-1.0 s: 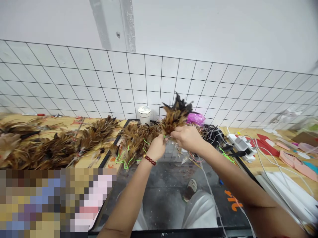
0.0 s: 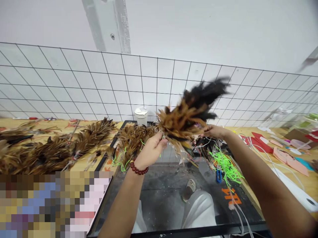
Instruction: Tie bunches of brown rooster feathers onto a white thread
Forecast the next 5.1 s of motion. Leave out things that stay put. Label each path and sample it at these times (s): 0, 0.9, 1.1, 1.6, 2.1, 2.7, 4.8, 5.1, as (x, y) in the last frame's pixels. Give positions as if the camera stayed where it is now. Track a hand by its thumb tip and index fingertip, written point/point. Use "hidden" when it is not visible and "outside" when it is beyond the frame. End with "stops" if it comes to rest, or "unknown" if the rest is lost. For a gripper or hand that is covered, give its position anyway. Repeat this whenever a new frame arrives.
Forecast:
brown and black feather duster on a stick: (184, 120) (147, 112) (146, 112) (152, 115) (156, 117) (168, 120) (140, 111) (149, 112)
white thread: (226, 177) (172, 173) (170, 169) (173, 169) (176, 169) (200, 176) (168, 169) (173, 172)
small brown feather bunch: hidden hidden hidden hidden hidden hidden (160, 131) (155, 127)
left hand: (168, 140)/(166, 143) (149, 127)/(150, 131) (147, 127)/(150, 130) (153, 129)/(152, 133) (162, 131)/(159, 135) (163, 139)/(164, 141) (142, 126)/(145, 130) (148, 127)/(150, 132)
right hand: (202, 134)/(202, 134) (148, 154)/(152, 155) (161, 152)/(163, 154) (154, 133)/(155, 132) (159, 132)/(160, 131) (170, 138)/(169, 141) (160, 137)/(161, 141) (151, 135)/(154, 139)

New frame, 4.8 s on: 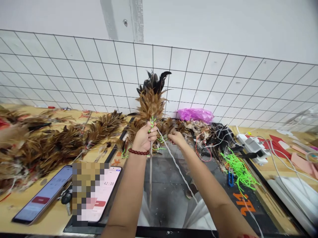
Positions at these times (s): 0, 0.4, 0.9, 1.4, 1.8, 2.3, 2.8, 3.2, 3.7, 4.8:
brown and black feather duster on a stick: (151, 104) (159, 106) (166, 107) (165, 109) (192, 133) (202, 148) (188, 112) (156, 105) (158, 107) (172, 112)
white thread: (178, 168) (183, 171) (182, 169) (186, 176) (215, 175) (216, 181) (235, 185) (187, 153) (177, 170) (184, 166)
small brown feather bunch: (169, 127) (166, 122) (167, 119) hidden hidden hidden hidden hidden hidden hidden
left hand: (153, 120)/(155, 125) (158, 122)/(160, 128) (164, 122)/(163, 129) (164, 126)/(163, 132) (181, 141)/(180, 144) (188, 152)/(187, 152) (176, 131)/(170, 136) (155, 121)/(158, 127) (155, 124)/(156, 128) (169, 128)/(170, 133)
right hand: (169, 133)/(170, 137) (163, 131)/(165, 135) (163, 128)/(168, 131) (167, 138)/(166, 141) (183, 128)/(180, 131) (183, 133)/(182, 134) (205, 137)/(205, 141) (191, 158)/(192, 163) (162, 146)/(165, 148) unknown

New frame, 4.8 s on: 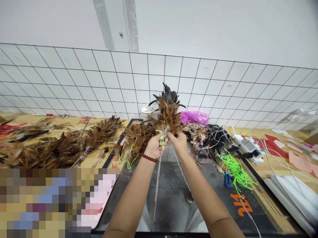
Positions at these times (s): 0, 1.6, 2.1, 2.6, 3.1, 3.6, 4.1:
brown and black feather duster on a stick: (167, 116) (193, 144) (176, 110) (151, 106) (150, 110) (157, 111) (166, 112)
white thread: (180, 168) (218, 177) (189, 155) (179, 171) (176, 174) (180, 172) (181, 171)
small brown feather bunch: hidden hidden hidden hidden (168, 148) (174, 127) (172, 126)
left hand: (165, 131)/(166, 137) (173, 146)/(172, 146) (168, 132)/(165, 137) (153, 125)/(156, 128) (152, 126)/(155, 129) (157, 127)/(162, 131) (167, 129)/(166, 135)

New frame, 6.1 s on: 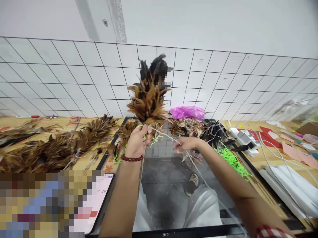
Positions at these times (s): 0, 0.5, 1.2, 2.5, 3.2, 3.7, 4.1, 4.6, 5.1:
brown and black feather duster on a stick: (148, 101) (141, 106) (132, 103) (153, 109) (164, 111) (174, 112) (192, 136) (197, 143) (187, 118)
white thread: (188, 153) (172, 165) (167, 168) (175, 169) (183, 167) (202, 168) (201, 169) (202, 167) (226, 159)
left hand: (151, 124)/(147, 130) (145, 125)/(146, 128) (138, 125)/(139, 126) (156, 126)/(153, 134) (167, 131)/(164, 136) (167, 139)/(166, 141) (174, 146)/(170, 144) (175, 147)/(174, 145) (167, 141)/(163, 145)

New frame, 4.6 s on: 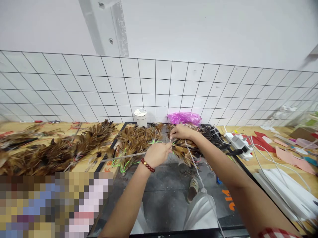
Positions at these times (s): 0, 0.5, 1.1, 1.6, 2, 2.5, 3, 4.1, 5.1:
brown and black feather duster on a stick: (191, 146) (180, 123) (133, 108) (138, 111) (154, 112) (159, 113) (156, 116) (179, 120) (146, 113)
white thread: (197, 169) (219, 162) (177, 159) (162, 165) (170, 169) (171, 169) (192, 169) hidden (167, 168)
small brown feather bunch: hidden hidden hidden (158, 130) (150, 125) (154, 125) hidden hidden hidden
left hand: (171, 150)/(171, 149) (163, 144)/(159, 147) (137, 125)/(140, 130) (139, 129)/(142, 133) (153, 132)/(152, 136) (158, 132)/(157, 138) (155, 134)/(154, 139) (162, 139)/(159, 144) (148, 130)/(149, 133)
right hand: (171, 138)/(171, 140) (189, 138)/(191, 142) (159, 135)/(154, 132) (162, 134)/(159, 133) (154, 132)/(150, 134) (159, 131)/(156, 133) (167, 140)/(166, 144) unknown

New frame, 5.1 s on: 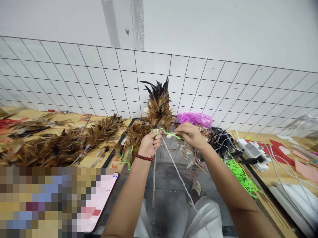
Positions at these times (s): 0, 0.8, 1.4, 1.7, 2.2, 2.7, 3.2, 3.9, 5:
brown and black feather duster on a stick: (159, 111) (164, 112) (201, 139) (202, 143) (192, 112) (153, 104) (131, 100) (151, 106) (169, 112)
white thread: (178, 172) (184, 174) (214, 180) (222, 181) (207, 171) (195, 164) (165, 175) (174, 172) (199, 173)
small brown feather bunch: hidden hidden hidden hidden hidden hidden (154, 134) (178, 127) (163, 121)
left hand: (159, 129)/(160, 132) (167, 132)/(164, 136) (184, 149)/(182, 144) (180, 151)/(180, 149) (173, 136)/(169, 141) (151, 124)/(152, 129) (136, 124)/(141, 125) (153, 126)/(155, 130) (163, 134)/(164, 135)
right hand: (179, 131)/(173, 132) (171, 139)/(169, 140) (181, 135)/(181, 137) (189, 131)/(190, 131) unknown

